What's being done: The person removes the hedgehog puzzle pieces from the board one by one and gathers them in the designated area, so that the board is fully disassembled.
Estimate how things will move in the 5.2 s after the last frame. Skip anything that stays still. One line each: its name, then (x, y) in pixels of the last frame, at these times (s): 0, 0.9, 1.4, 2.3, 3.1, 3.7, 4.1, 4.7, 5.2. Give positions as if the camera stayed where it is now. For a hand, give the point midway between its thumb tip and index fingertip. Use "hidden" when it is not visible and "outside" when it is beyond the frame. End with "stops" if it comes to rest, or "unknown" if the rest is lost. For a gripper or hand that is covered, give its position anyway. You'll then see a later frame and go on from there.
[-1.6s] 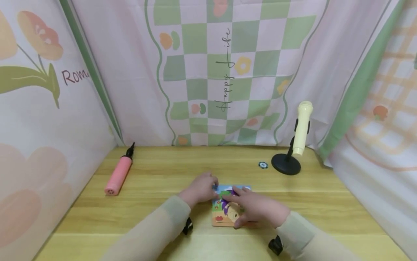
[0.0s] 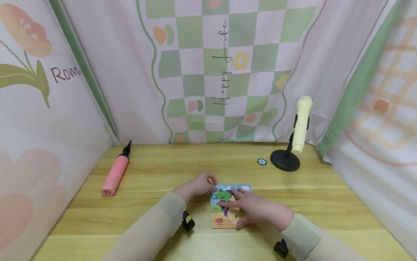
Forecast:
blue and green corner puzzle piece: (220, 192) (163, 169) stops
purple and green puzzle piece with cloud: (231, 191) (231, 191) (231, 191) (232, 192) (229, 184) (187, 168) stops
left hand: (224, 187) (170, 164) (176, 161) (235, 197) (230, 184) (190, 166) (188, 169) (233, 180) (247, 199)

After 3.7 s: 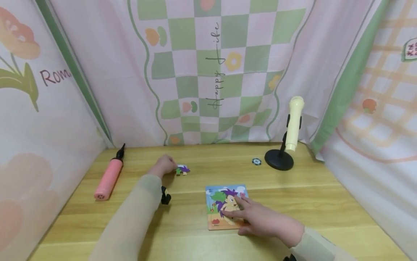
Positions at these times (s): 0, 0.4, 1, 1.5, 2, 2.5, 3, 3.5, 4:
cloud and butterfly corner puzzle piece: (240, 192) (240, 192) (240, 192) (240, 192) (241, 194) (241, 195) (216, 168) (210, 172) (210, 171)
left hand: (185, 167) (183, 170) (228, 180) (243, 199) (244, 200) (245, 196) (222, 172) (216, 175) (228, 201)
right hand: (238, 222) (238, 222) (239, 222) (239, 223) (241, 231) (241, 231) unknown

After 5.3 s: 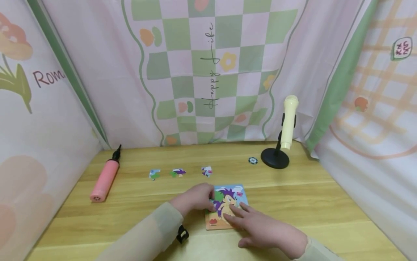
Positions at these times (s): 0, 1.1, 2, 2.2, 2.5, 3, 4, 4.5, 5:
puzzle piece with purple spines and flower: (216, 207) (215, 205) (194, 190) (169, 184) (149, 190) stops
left hand: (223, 205) (223, 200) (201, 183) (176, 178) (157, 184) (169, 180) (233, 205) (233, 205) (232, 198)

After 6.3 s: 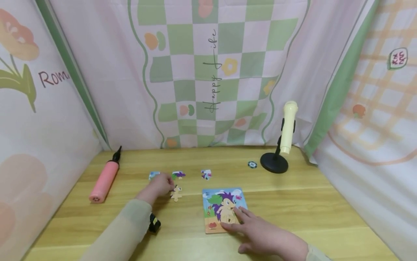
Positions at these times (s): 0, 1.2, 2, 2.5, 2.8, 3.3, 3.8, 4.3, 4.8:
hedgehog puzzle board: (224, 210) (224, 210) (224, 210) (224, 210) (227, 210) (239, 205) stops
beige and blue puzzle piece with flower: hidden hidden (239, 210) (239, 208) (229, 190) (205, 191) stops
orange corner puzzle piece with red apples: (212, 225) (212, 225) (212, 225) (212, 225) (213, 224) (226, 217) stops
beige hedgehog belly puzzle piece: (226, 221) (226, 221) (226, 221) (226, 221) (227, 223) (240, 217) stops
left hand: (182, 187) (243, 209) (245, 208) (245, 202) (233, 186) (209, 186) (227, 194) (237, 213) (237, 213)
right hand: (237, 238) (238, 238) (243, 244) (243, 245) (242, 245) (253, 237) stops

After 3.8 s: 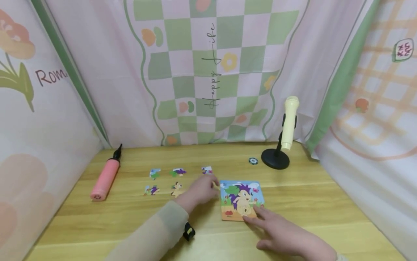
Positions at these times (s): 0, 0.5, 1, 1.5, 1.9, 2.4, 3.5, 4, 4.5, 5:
orange corner puzzle piece with red apples: (229, 212) (230, 215) (230, 214) (232, 207) (205, 189) (156, 201) hidden (142, 215) stops
left hand: (227, 191) (238, 210) (238, 210) (235, 199) (209, 182) (161, 193) (190, 177) (243, 203) (250, 212) (250, 212)

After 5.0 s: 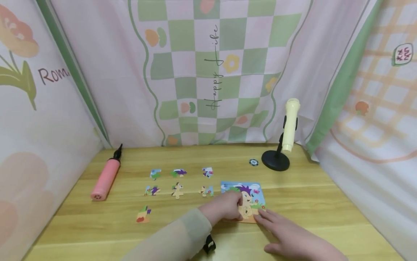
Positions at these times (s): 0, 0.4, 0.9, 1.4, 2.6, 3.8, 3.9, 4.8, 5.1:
beige hedgehog belly puzzle piece: (245, 214) (246, 213) (246, 212) (238, 207) (176, 214) stops
left hand: (251, 213) (251, 213) (250, 212) (241, 200) (180, 207) (246, 202) (253, 207) (264, 213) (263, 212)

